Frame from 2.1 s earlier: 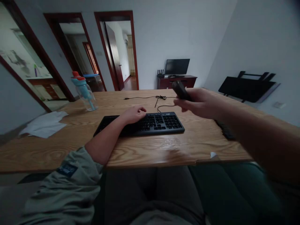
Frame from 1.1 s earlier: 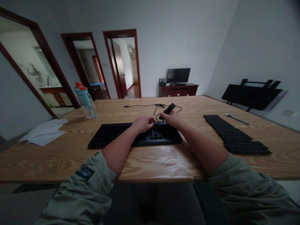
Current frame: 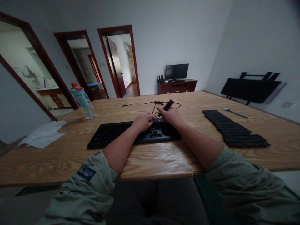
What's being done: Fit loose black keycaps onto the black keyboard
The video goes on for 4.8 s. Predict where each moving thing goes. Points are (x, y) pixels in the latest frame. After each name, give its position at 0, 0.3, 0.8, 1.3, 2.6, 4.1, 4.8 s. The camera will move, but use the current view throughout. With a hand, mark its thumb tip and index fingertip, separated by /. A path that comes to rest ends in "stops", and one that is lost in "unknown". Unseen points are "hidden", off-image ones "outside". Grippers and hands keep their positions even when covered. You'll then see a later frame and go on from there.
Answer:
black keycap puller tool: (167, 107) (166, 107) (165, 109) (167, 108) (157, 105) (205, 115) (237, 112)
small black keycap: hidden hidden hidden hidden hidden (195, 135) (202, 141)
right hand: (157, 108)/(162, 117) (156, 109)/(162, 117) (157, 113)/(163, 118) (158, 113)/(163, 118) (153, 108)/(154, 112) (192, 116)/(198, 123) (215, 119)/(214, 115)

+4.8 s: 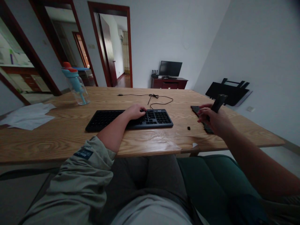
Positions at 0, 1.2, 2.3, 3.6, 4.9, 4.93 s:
black keycap puller tool: (217, 106) (197, 131) (181, 113) (191, 110) (158, 99) (158, 99)
small black keycap: (188, 128) (193, 133) hidden (193, 114) stops
right hand: (201, 111)/(200, 108) (195, 136)/(193, 134) (184, 119)/(183, 117) (194, 114)/(193, 114) (150, 98)/(152, 103) (150, 98)/(152, 104)

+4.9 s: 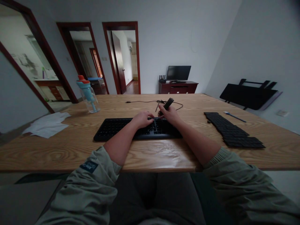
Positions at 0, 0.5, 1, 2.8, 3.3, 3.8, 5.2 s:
black keycap puller tool: (167, 106) (166, 107) (167, 107) hidden (154, 104) (169, 103) (172, 102)

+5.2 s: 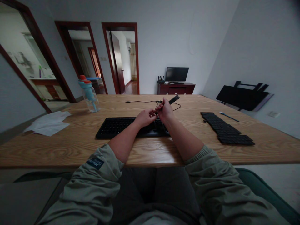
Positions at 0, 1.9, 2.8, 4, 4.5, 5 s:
black keycap puller tool: (171, 102) hidden (153, 105) (201, 118) (205, 119) (204, 119)
left hand: (157, 117)/(157, 116) (158, 116)/(158, 116) (149, 106)/(152, 109) (153, 107)/(155, 109) stops

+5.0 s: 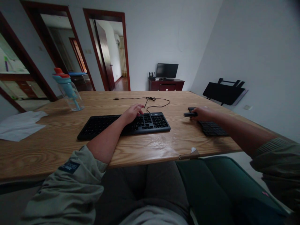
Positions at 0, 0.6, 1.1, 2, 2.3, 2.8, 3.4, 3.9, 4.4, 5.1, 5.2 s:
black keycap puller tool: (190, 114) (191, 115) (192, 113) (192, 114) (192, 110) (180, 85) (148, 103) stops
left hand: (141, 105)/(144, 108) (142, 106)/(145, 109) (142, 106)/(145, 109) (143, 106)/(145, 109) (143, 106)/(145, 109) (139, 106)/(140, 107) (123, 115)/(122, 118) (130, 115)/(131, 114) (137, 117)/(138, 117) (132, 119)/(138, 118) (133, 119)/(138, 118)
right hand: (192, 119)/(192, 118) (192, 120)/(192, 119) (194, 119)/(192, 117) (193, 119)/(190, 116) (193, 116)/(190, 112) (172, 86)/(169, 91) (142, 104)/(144, 110) (140, 107)/(144, 113) (141, 107)/(144, 111) (141, 106)/(141, 105) (141, 105)/(141, 105)

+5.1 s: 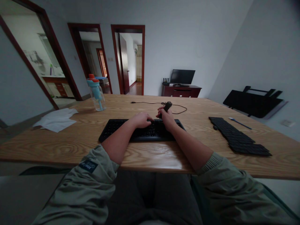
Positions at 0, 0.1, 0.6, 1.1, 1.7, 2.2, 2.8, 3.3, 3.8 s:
black keycap puller tool: (165, 109) (165, 109) (165, 106) (163, 106) (154, 105) (171, 105) (210, 110) (208, 110) (199, 122)
small black keycap: hidden hidden hidden hidden hidden (161, 119) (201, 126) (197, 128) (197, 128)
right hand: (160, 110)/(159, 110) (160, 110)/(160, 110) (156, 107)/(159, 109) (155, 108)/(156, 111) (151, 107)/(150, 112) (163, 105)/(165, 107) (202, 109)/(202, 113) (199, 111)/(199, 112) (201, 128)/(201, 128)

